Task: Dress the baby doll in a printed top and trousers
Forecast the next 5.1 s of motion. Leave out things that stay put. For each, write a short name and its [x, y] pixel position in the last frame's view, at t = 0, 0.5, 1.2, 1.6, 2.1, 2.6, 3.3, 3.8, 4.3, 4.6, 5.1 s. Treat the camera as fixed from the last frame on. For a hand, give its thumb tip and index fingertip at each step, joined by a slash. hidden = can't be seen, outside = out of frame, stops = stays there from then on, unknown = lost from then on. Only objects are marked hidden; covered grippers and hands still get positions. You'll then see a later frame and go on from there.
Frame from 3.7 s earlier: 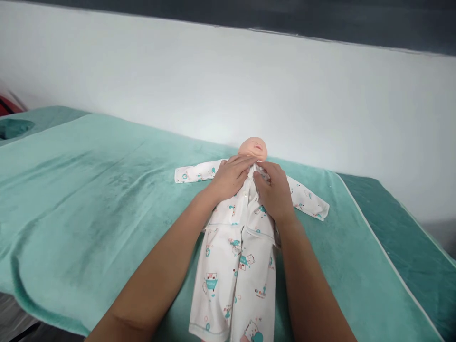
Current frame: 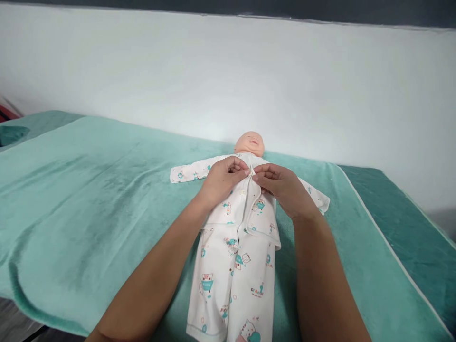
left hand: [251, 170]/[248, 170] [253, 171]/[248, 169] [249, 176]/[244, 167] [247, 175]/[242, 169] [244, 177]/[249, 173] [241, 184]/[242, 188] [247, 192]/[242, 195] [248, 193]/[243, 194] [249, 193]/[241, 192] [250, 195]/[243, 192] [247, 193]/[241, 188]
right hand: [252, 176]/[252, 173] [246, 179]/[250, 175] [244, 182]/[248, 173] [244, 183]/[246, 173] [244, 188]/[255, 181] [252, 201]/[261, 210] [249, 188]/[253, 204] [247, 189]/[251, 205] [247, 192]/[249, 199] [243, 197]/[249, 199] [244, 196]/[249, 192]

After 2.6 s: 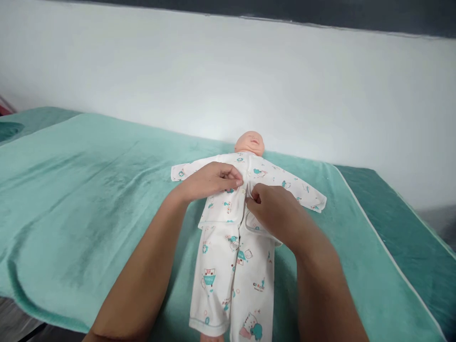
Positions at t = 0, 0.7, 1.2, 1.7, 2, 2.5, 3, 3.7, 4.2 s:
left hand: [243, 182]/[243, 186] [248, 190]/[244, 193] [249, 190]/[244, 191] [251, 191]/[242, 190] [251, 193]/[244, 190] [249, 191]/[242, 186] [244, 201]/[242, 196] [220, 161]/[224, 158] [199, 174]/[196, 159]
right hand: [253, 198]/[262, 207] [251, 186]/[254, 202] [249, 186]/[252, 203] [248, 190]/[250, 197] [244, 195]/[250, 197] [245, 194]/[250, 190] [249, 190]/[251, 189] [258, 182]/[258, 166] [249, 219]/[261, 187]

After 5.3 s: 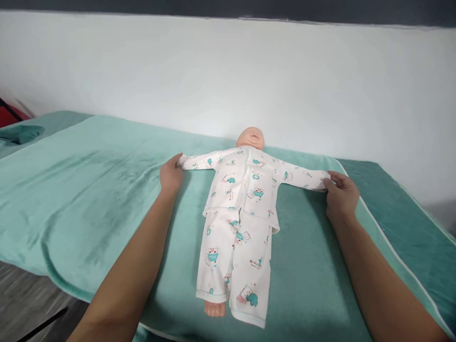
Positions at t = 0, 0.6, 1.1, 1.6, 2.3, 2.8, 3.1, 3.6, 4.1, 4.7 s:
left hand: [179, 166]/[182, 154] [173, 161]/[175, 157] [184, 164]/[187, 160] [186, 247]/[191, 233] [209, 302]/[205, 293] [206, 303]/[208, 293] [203, 305]/[206, 294] [208, 304]/[213, 302] [204, 308]/[206, 300] [222, 209]/[228, 195]
right hand: [324, 178]/[327, 171] [327, 180]/[329, 171] [304, 184]/[304, 176] [264, 287]/[264, 264] [230, 312]/[220, 316] [228, 312]/[219, 319] [230, 318]/[217, 314] [254, 322]/[250, 324] [260, 327]/[259, 322] [247, 215]/[255, 190]

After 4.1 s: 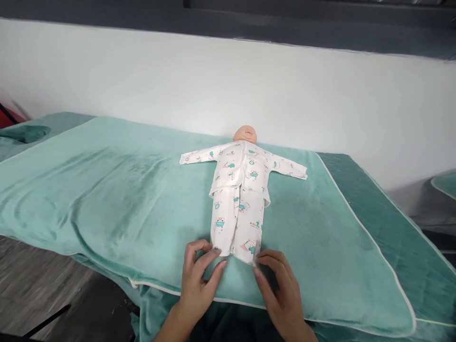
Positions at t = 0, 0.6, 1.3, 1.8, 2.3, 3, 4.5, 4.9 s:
left hand: [216, 258]/[218, 249] [226, 186]/[230, 177] [228, 189]/[235, 185] [218, 176]/[219, 170] [227, 175]/[224, 166] [224, 176]/[223, 170] [187, 158]/[183, 154] [189, 157]/[185, 153]
right hand: [258, 265]/[257, 260] [245, 192]/[251, 172] [249, 191]/[241, 189] [264, 180]/[259, 180] unknown

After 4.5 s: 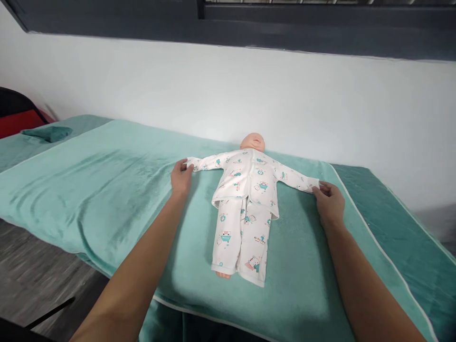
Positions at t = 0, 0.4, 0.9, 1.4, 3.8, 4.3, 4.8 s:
left hand: [192, 164]/[188, 160] [194, 163]/[190, 159] [185, 162]/[178, 155] [186, 168]/[185, 159] unknown
right hand: [313, 186]/[318, 181] [310, 187]/[317, 179] [319, 189]/[322, 180] [321, 190]/[323, 182] [224, 272]/[216, 265] [236, 294]/[227, 283] outside/[199, 253]

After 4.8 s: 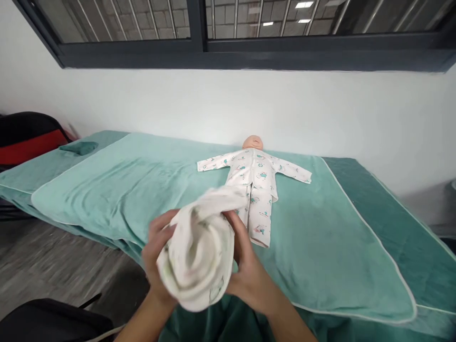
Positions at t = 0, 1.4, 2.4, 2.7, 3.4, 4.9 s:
cream baby garment with pale green print: [199, 247] [325, 201] stops
left hand: [186, 240]/[178, 228] [253, 152]/[258, 151] [251, 155]/[256, 151] [251, 155]/[257, 151] [251, 156]/[258, 151] [253, 159]/[253, 161]

